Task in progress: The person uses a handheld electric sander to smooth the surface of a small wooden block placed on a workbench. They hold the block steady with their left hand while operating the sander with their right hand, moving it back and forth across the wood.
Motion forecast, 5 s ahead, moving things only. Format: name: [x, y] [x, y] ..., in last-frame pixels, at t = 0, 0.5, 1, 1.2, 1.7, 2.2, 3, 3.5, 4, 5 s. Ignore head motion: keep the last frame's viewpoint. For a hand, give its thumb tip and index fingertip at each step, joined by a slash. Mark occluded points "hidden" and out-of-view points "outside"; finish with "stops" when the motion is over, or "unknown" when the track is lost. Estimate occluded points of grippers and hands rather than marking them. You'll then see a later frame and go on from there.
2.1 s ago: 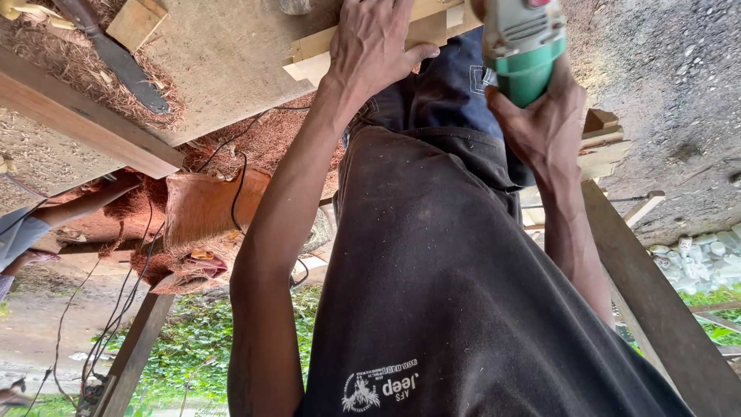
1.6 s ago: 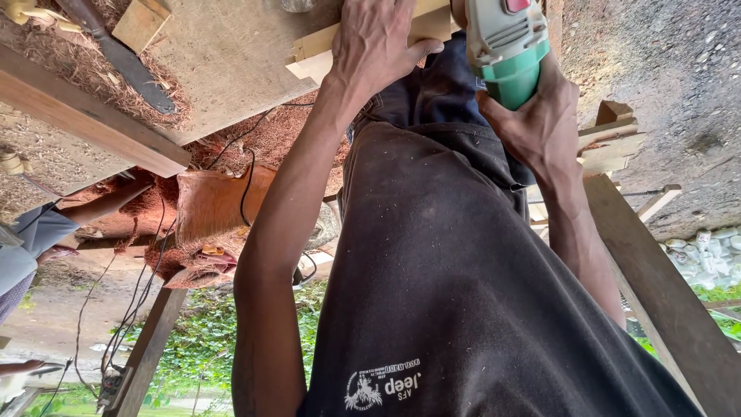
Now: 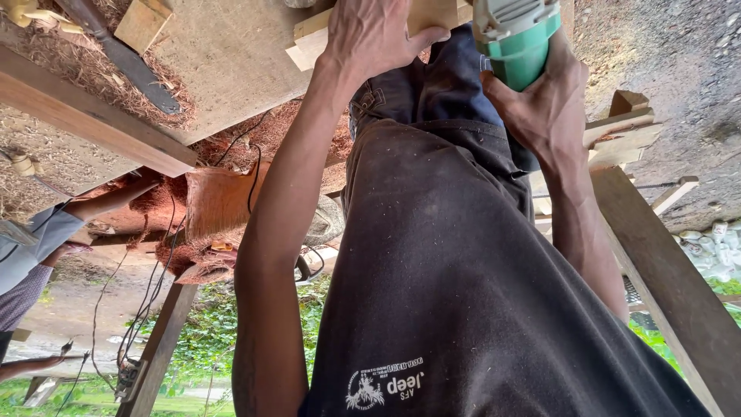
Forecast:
green and grey electric sander: [518, 35] [547, 34] [589, 42] [631, 61] [637, 73] [583, 71] [531, 64] [539, 61] [528, 64] [564, 56]
curved pale wooden block with tenons: hidden hidden hidden [381, 17] [385, 35] [382, 19] [387, 34] [387, 35] [386, 37] [382, 30]
right hand: [484, 71]/[524, 48] [504, 69]/[543, 42] [535, 76]/[575, 66] [571, 88]/[610, 78] [579, 96]/[611, 92] [534, 107]/[573, 84] [499, 105]/[544, 78] [507, 100]/[547, 75] [495, 104]/[537, 69] [519, 92]/[555, 77]

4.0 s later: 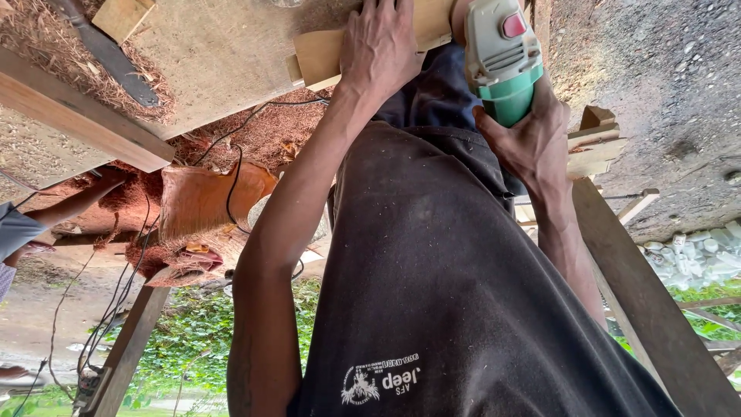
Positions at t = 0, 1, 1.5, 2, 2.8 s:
green and grey electric sander: [506, 73] [538, 67] [505, 59] [536, 56] [504, 70]
right hand: [475, 109]/[514, 79] [497, 99]/[530, 86] [472, 92]/[511, 70] [496, 92]/[530, 70] [474, 104]/[514, 79]

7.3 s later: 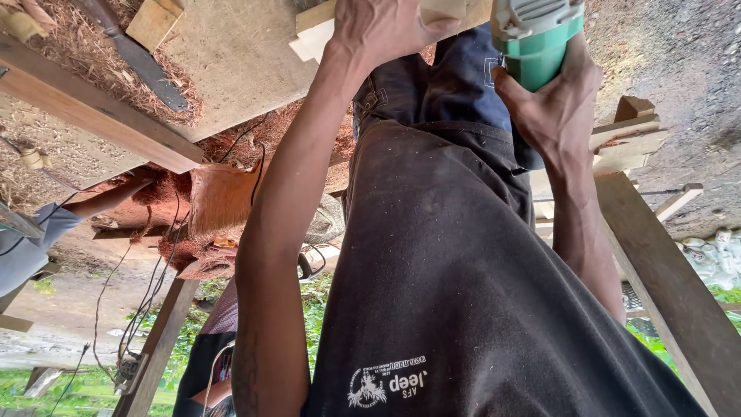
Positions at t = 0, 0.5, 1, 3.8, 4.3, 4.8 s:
green and grey electric sander: [536, 35] [524, 32] [613, 62] [554, 57] [514, 58] [559, 59]
curved pale wooden block with tenons: hidden hidden [404, 33] hidden hidden [386, 29]
right hand: [496, 70]/[539, 37] [492, 67]/[532, 51] [558, 87]/[596, 72] [510, 91]/[549, 73] [480, 93]/[523, 64] [512, 93]/[549, 73]

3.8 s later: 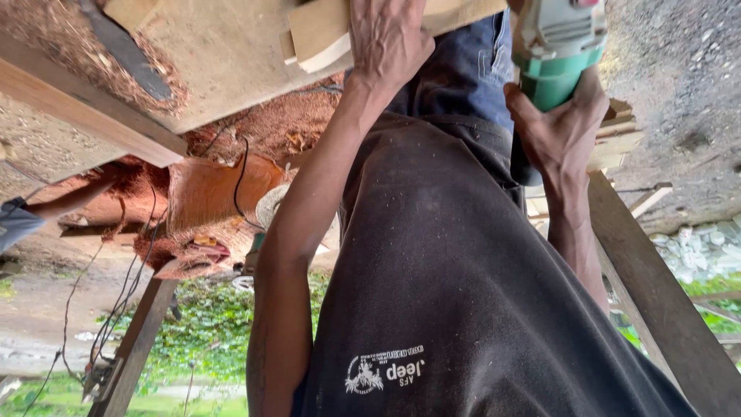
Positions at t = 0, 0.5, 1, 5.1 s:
green and grey electric sander: [556, 56] [516, 56] [560, 57] [544, 30]
right hand: [512, 88]/[550, 71] [482, 90]/[525, 62] [514, 90]/[550, 72] [502, 59]/[545, 41]

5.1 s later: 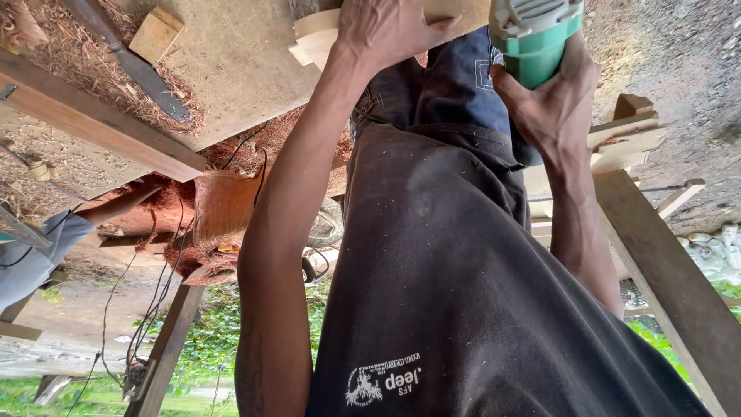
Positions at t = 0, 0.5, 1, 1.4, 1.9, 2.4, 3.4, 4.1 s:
green and grey electric sander: [535, 35] [520, 30] [665, 56] outside [738, 187] outside outside [614, 57]
curved pale wooden block with tenons: hidden hidden [377, 23] [379, 85] hidden hidden hidden hidden
second curved pale wooden block: hidden hidden hidden hidden outside outside hidden [386, 10]
right hand: [495, 65]/[537, 46] [488, 64]/[532, 49] [598, 81]/[631, 66] [736, 167]/[734, 166] [737, 161]/outside outside outside [569, 99]/[610, 77]

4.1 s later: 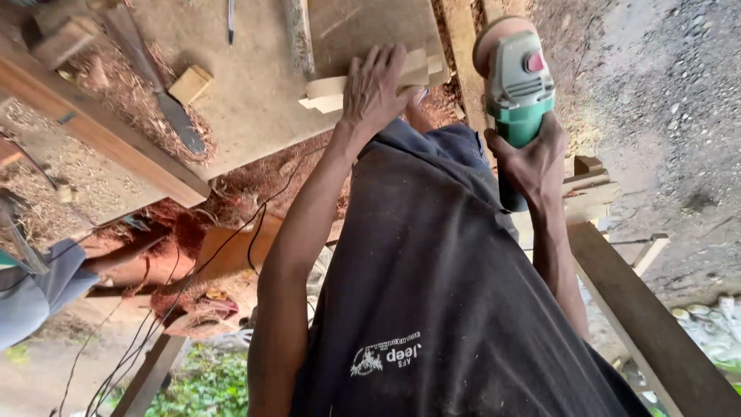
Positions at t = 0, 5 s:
green and grey electric sander: [519, 104] [487, 87]
right hand: [492, 133]/[521, 119] [459, 105]/[487, 97]

